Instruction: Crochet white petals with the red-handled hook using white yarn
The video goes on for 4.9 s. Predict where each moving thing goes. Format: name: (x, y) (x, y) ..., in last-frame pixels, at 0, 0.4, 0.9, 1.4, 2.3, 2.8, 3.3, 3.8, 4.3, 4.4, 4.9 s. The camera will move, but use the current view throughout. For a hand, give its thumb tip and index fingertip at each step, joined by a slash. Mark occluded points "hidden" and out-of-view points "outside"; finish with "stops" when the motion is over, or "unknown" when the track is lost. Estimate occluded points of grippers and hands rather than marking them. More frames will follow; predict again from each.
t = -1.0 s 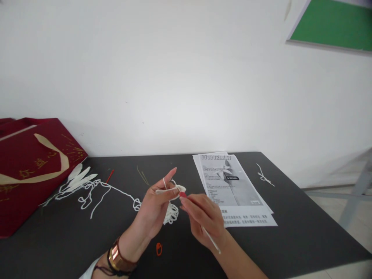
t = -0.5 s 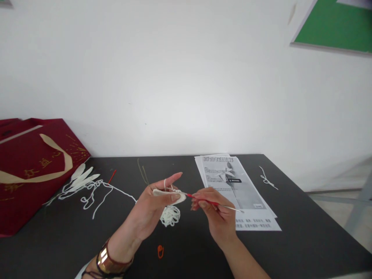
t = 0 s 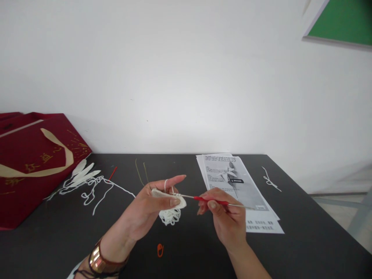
red-handled crochet hook: (210, 201) (215, 200) (217, 204) (222, 212) (221, 205) (222, 211) (212, 196) (201, 190) (197, 192) (196, 193) (202, 190)
white crocheted petal with wire and working yarn: (170, 198) (168, 199) (166, 204) (167, 210) (168, 218) (167, 228) (168, 217) (174, 198) (170, 195) stops
left hand: (179, 200)/(183, 177) (177, 202)/(184, 180) (174, 210)/(185, 188) (172, 219)/(187, 196) (174, 230)/(189, 205) (173, 242)/(191, 217) (180, 227)/(192, 207) (187, 200)/(189, 186) (185, 194)/(183, 194) (184, 194)/(182, 190) (184, 190)/(182, 174)
right hand: (209, 201)/(205, 197) (214, 200)/(210, 197) (217, 206)/(212, 204) (217, 213)/(214, 216) (223, 206)/(217, 205) (226, 213)/(220, 212) (212, 190)/(208, 194) (201, 184)/(196, 188) (196, 186)/(192, 189) (197, 186)/(192, 189) (203, 184)/(196, 186)

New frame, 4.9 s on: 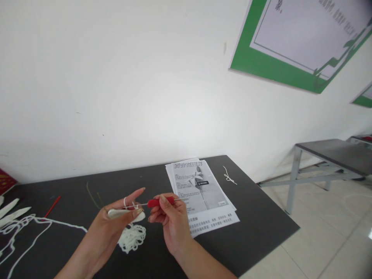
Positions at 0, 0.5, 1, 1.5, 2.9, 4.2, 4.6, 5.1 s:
white crocheted petal with wire and working yarn: (126, 215) (132, 216) (133, 215) (136, 212) (135, 215) (135, 215) (134, 217) (133, 217)
left hand: (142, 206)/(143, 189) (147, 208)/(148, 192) (148, 207)/(152, 195) (142, 212)/(151, 193) (145, 207)/(136, 179) (146, 206)/(135, 180) (146, 210)/(135, 179) (144, 214)/(135, 178)
right hand: (161, 195)/(156, 198) (160, 195)/(157, 198) (147, 206)/(150, 202) (150, 203)/(154, 199) (150, 211)/(150, 208) (158, 196)/(156, 196) (158, 195)/(156, 196) (157, 197)/(155, 200)

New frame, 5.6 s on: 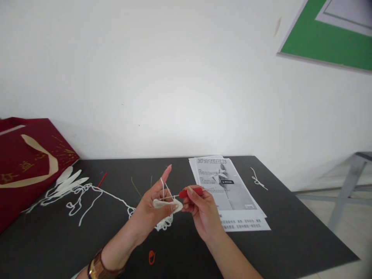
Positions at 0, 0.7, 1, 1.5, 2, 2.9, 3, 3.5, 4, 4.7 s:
red-handled crochet hook: (190, 191) (192, 199) (191, 210) (189, 204) (189, 208) (194, 195) (195, 194) (200, 195) (198, 199) (196, 201)
left hand: (180, 203)/(169, 168) (178, 196)/(163, 168) (175, 201)/(172, 175) (171, 208)/(166, 167) (174, 208)/(162, 165) (177, 197)/(152, 164) (177, 197)/(151, 164) (179, 199)/(155, 166) (175, 195)/(146, 164) (174, 196)/(158, 169)
right hand: (188, 188)/(186, 190) (185, 200)/(181, 195) (184, 207)/(179, 202) (184, 205)/(182, 201) (184, 205)/(182, 201) (194, 191)/(191, 190) (195, 190)/(191, 189) (196, 188)/(194, 193) (196, 198)/(192, 196) (181, 201)/(181, 197)

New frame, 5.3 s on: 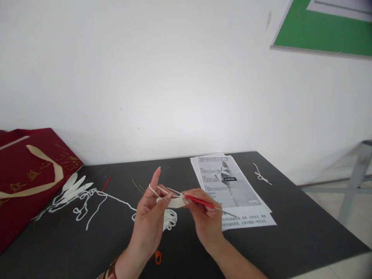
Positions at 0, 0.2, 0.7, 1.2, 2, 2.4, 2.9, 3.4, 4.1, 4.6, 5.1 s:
red-handled crochet hook: (199, 201) (200, 199) (199, 199) (202, 198) (201, 197) (201, 207) (195, 202) (196, 196) (194, 192) (195, 197) (192, 198)
white crocheted petal with wire and working yarn: (173, 201) (174, 202) (175, 208) (178, 205) (177, 207) (173, 200) (168, 198) stops
left hand: (170, 192)/(159, 170) (171, 193)/(161, 169) (175, 198)/(169, 169) (175, 198)/(170, 168) (172, 198)/(168, 168) (181, 198)/(161, 168) (179, 196)/(154, 166) (175, 194)/(148, 165) (177, 196)/(149, 166) (176, 192)/(146, 166) (173, 196)/(161, 167)
right hand: (185, 199)/(185, 195) (185, 199)/(185, 195) (186, 198)/(186, 195) (188, 197)/(188, 193) (189, 195)/(189, 191) (187, 199)/(187, 194) (184, 200)/(181, 195) (185, 198)/(185, 194) (191, 187)/(185, 188) (188, 197)/(184, 193) (186, 199)/(183, 194)

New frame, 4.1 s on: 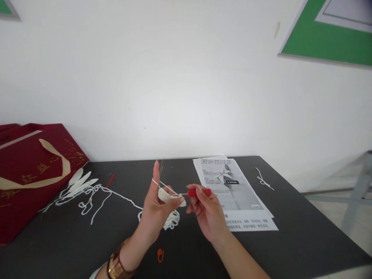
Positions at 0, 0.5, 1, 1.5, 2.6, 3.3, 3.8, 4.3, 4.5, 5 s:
red-handled crochet hook: (199, 192) (200, 197) (197, 198) (201, 192) (211, 204) (192, 222) (200, 214) (193, 222) (199, 222) (219, 205)
white crocheted petal with wire and working yarn: (171, 198) (170, 197) (171, 197) (172, 206) (172, 204) (167, 197) (169, 198) (168, 198) (168, 196) (171, 201)
left hand: (183, 195)/(156, 164) (182, 191)/(153, 165) (179, 195)/(167, 166) (185, 205)/(168, 168) (185, 203)/(166, 169) (176, 190)/(151, 164) (180, 195)/(156, 164) (178, 193)/(149, 162) (178, 192)/(151, 161) (185, 199)/(162, 163)
right hand: (197, 188)/(190, 188) (193, 196)/(189, 193) (192, 198)/(188, 194) (203, 186)/(196, 193) (204, 202)/(198, 203) (188, 217)/(180, 207) (192, 211)/(185, 206) (190, 222)/(181, 210) (194, 219)/(188, 212) (214, 204)/(209, 204)

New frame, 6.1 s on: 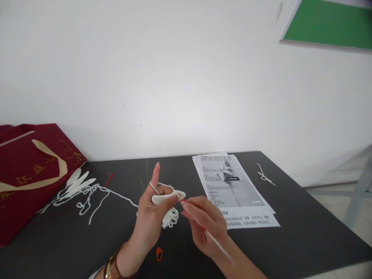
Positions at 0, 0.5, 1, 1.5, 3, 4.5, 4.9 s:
red-handled crochet hook: (196, 222) (205, 201) (210, 199) (213, 204) (197, 202) (202, 189) (200, 188)
white crocheted petal with wire and working yarn: (169, 198) (167, 200) (162, 201) (161, 210) (168, 197) (163, 200) (169, 200)
left hand: (178, 193)/(158, 165) (175, 201)/(166, 164) (171, 204)/(170, 165) (167, 218)/(177, 174) (178, 190)/(166, 168) (177, 202)/(178, 176) (183, 198)/(179, 174)
right hand: (190, 213)/(182, 205) (200, 202)/(196, 198) (208, 201)/(204, 198) (211, 207)/(206, 205) (190, 200)/(185, 194) (202, 184)/(198, 188) (200, 183)/(195, 187)

